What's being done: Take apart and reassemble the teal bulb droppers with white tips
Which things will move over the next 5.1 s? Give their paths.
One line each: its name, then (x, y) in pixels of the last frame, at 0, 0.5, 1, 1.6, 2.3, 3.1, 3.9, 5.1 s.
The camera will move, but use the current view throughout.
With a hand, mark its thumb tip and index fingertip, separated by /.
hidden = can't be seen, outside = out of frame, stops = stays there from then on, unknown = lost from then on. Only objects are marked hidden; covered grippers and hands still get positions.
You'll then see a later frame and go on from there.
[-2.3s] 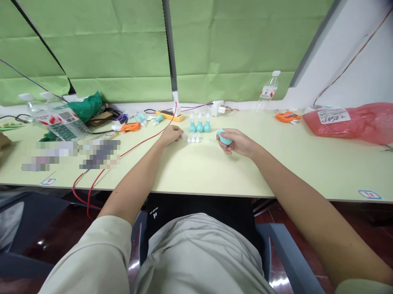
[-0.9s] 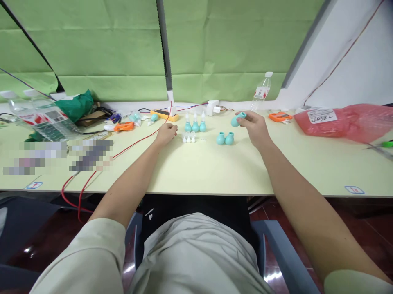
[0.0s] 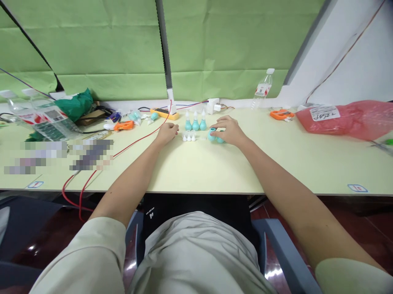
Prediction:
teal rubber bulb: (189, 126) (189, 126) (189, 126) (189, 126) (189, 126) (200, 131) (199, 155) (205, 145)
white dropper tip: (188, 115) (188, 115) (188, 115) (188, 115) (188, 115) (189, 120) (190, 138) (192, 131)
clear plastic dropper collar: (188, 119) (188, 119) (188, 119) (188, 119) (190, 121) (193, 123) (193, 141) (206, 133)
left hand: (178, 126)/(179, 132) (179, 126)/(179, 132) (179, 127)/(179, 132) (178, 126)/(178, 132) (188, 116)/(188, 111) (191, 112)/(188, 119) (190, 128)/(190, 136) (194, 133)/(190, 131)
right hand: (211, 134)/(210, 130) (212, 136)/(209, 133) (212, 136)/(208, 133) (231, 120)/(223, 119) (232, 119)/(226, 123) (194, 132)/(196, 133) (193, 137)/(190, 145) (195, 135)/(197, 133)

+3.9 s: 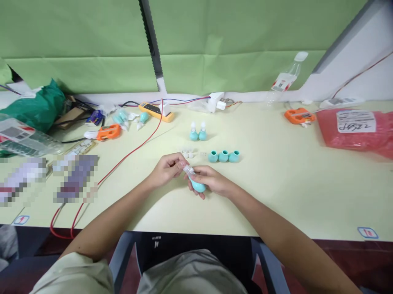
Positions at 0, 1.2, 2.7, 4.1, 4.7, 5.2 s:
teal rubber bulb: (198, 185) (205, 177) (207, 178) (208, 178) (229, 162) (237, 157)
white dropper tip: (187, 168) (189, 164) (192, 167) (194, 168) (220, 146) (234, 139)
clear plastic dropper collar: (191, 173) (207, 167) (208, 165) (210, 167) (238, 149) (250, 143)
left hand: (187, 162)/(186, 167) (191, 174)/(186, 165) (192, 173)/(189, 166) (191, 172)/(193, 169) (188, 153)/(191, 153) (207, 148)/(211, 151)
right hand: (190, 175)/(187, 179) (192, 174)/(196, 165) (193, 173)/(192, 165) (193, 174)/(193, 166) (218, 152)/(218, 144) (233, 140)/(233, 136)

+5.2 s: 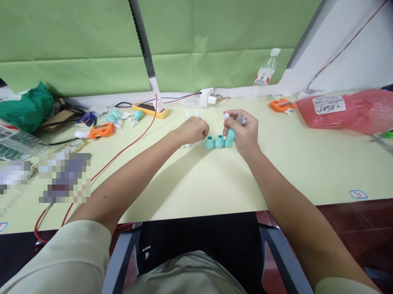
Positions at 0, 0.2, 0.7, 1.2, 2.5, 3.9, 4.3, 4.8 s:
teal rubber bulb: (209, 143) (209, 143) (209, 143) (209, 143) (222, 145) (217, 142) stops
teal rubber bulb: (228, 143) (228, 143) (228, 143) (228, 143) (241, 140) (237, 141) stops
teal rubber bulb: (232, 135) (231, 135) (231, 135) (233, 133) (262, 122) (194, 163) (194, 165) (193, 166)
white dropper tip: (227, 116) (225, 117) (225, 116) (230, 114) (269, 102) (197, 158) (197, 157) (189, 155)
clear plastic dropper collar: (241, 119) (240, 120) (240, 120) (244, 118) (281, 108) (195, 156) (194, 155) (192, 156)
left hand: (202, 136)/(206, 139) (202, 138)/(206, 141) (201, 139)/(202, 143) (203, 137)/(209, 134) (238, 138)/(244, 136) (170, 147)/(171, 147) (172, 147)/(174, 146) (180, 152)/(180, 147)
right hand: (226, 116)/(225, 115) (224, 117)/(224, 116) (224, 119)/(224, 117) (228, 115)/(228, 114) (268, 101)/(270, 104) (190, 161)/(189, 163) (190, 161)/(189, 162) (186, 162)/(186, 162)

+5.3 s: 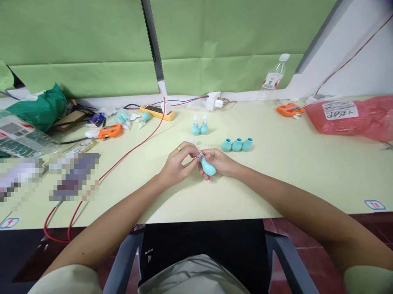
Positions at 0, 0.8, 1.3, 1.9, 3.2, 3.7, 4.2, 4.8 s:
teal rubber bulb: (208, 167) (202, 167) (201, 168) (201, 170) (204, 168) (203, 168) (228, 179) (235, 196)
clear plastic dropper collar: (201, 157) (203, 154) (202, 154) (200, 156) (201, 155) (201, 155) (212, 180) (217, 205)
left hand: (199, 160)/(200, 157) (197, 155)/(201, 154) (198, 155)/(201, 155) (193, 157)/(195, 159) (194, 158)/(196, 155) (193, 158)/(196, 159) (194, 147)/(194, 147) (209, 148)/(208, 151)
right hand: (206, 155)/(199, 164) (200, 155)/(196, 161) (203, 155)/(195, 160) (203, 155)/(193, 162) (201, 149)/(197, 163) (200, 150)/(196, 163) (211, 180)/(216, 187) (231, 211)/(231, 210)

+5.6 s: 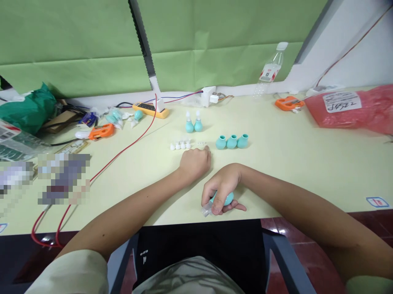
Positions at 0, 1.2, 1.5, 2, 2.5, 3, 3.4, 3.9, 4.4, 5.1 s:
teal rubber bulb: (225, 198) (224, 198) (223, 198) (215, 166) (201, 162) (200, 165) (200, 165) (199, 166) (202, 161) (243, 123)
clear plastic dropper collar: (207, 210) (206, 210) (205, 209) (202, 159) (192, 154) (160, 129) (169, 141) stops
left hand: (209, 153)/(206, 150) (208, 152)/(205, 151) (208, 152)/(204, 151) (200, 149)/(203, 156) (195, 148)/(191, 155) (161, 124)/(160, 129) (166, 137)/(171, 139) (169, 138)/(173, 141) (165, 134)/(170, 136) (161, 133)/(166, 136)
right hand: (220, 216)/(223, 212) (219, 216)/(221, 213) (219, 215)/(221, 212) (214, 168)/(206, 171) (202, 167)/(196, 169) (203, 174)/(196, 173) (202, 174)/(195, 173) (202, 174)/(196, 174) (205, 164)/(196, 161) (242, 126)/(239, 121)

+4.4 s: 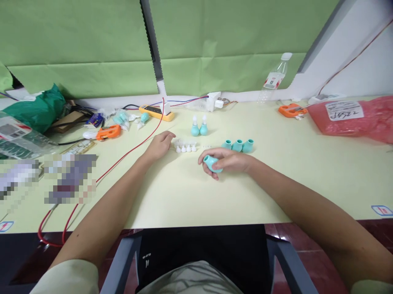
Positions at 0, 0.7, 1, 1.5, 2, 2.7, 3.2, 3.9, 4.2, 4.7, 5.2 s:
teal rubber bulb: (212, 164) (250, 129) (247, 136) stops
teal rubber bulb: (195, 131) (195, 131) (195, 131) (195, 131) (195, 131) (205, 161) (209, 159) (213, 158) (215, 153) (215, 155) (214, 157)
white dropper tip: (195, 119) (195, 119) (195, 119) (195, 119) (195, 119) (196, 147) (188, 141) (201, 157) (206, 150) (206, 152) (205, 155)
left hand: (171, 136)/(176, 138) (168, 135)/(173, 138) (169, 135)/(173, 139) (168, 135)/(173, 139) (194, 115)/(195, 112) (198, 138)/(194, 144) (190, 138)/(189, 139) (203, 156)/(198, 152) (199, 153)/(196, 144) (204, 157)/(204, 149) (204, 158)/(205, 153)
right hand: (214, 167)/(204, 164) (248, 131)/(245, 126) (249, 137)/(241, 135) (247, 134)/(240, 134) (253, 119)/(246, 123) (200, 159)/(197, 160) (202, 164)/(203, 161) (201, 161)/(197, 155) (202, 156)/(205, 152) (204, 157)/(206, 155) (206, 158)/(206, 159)

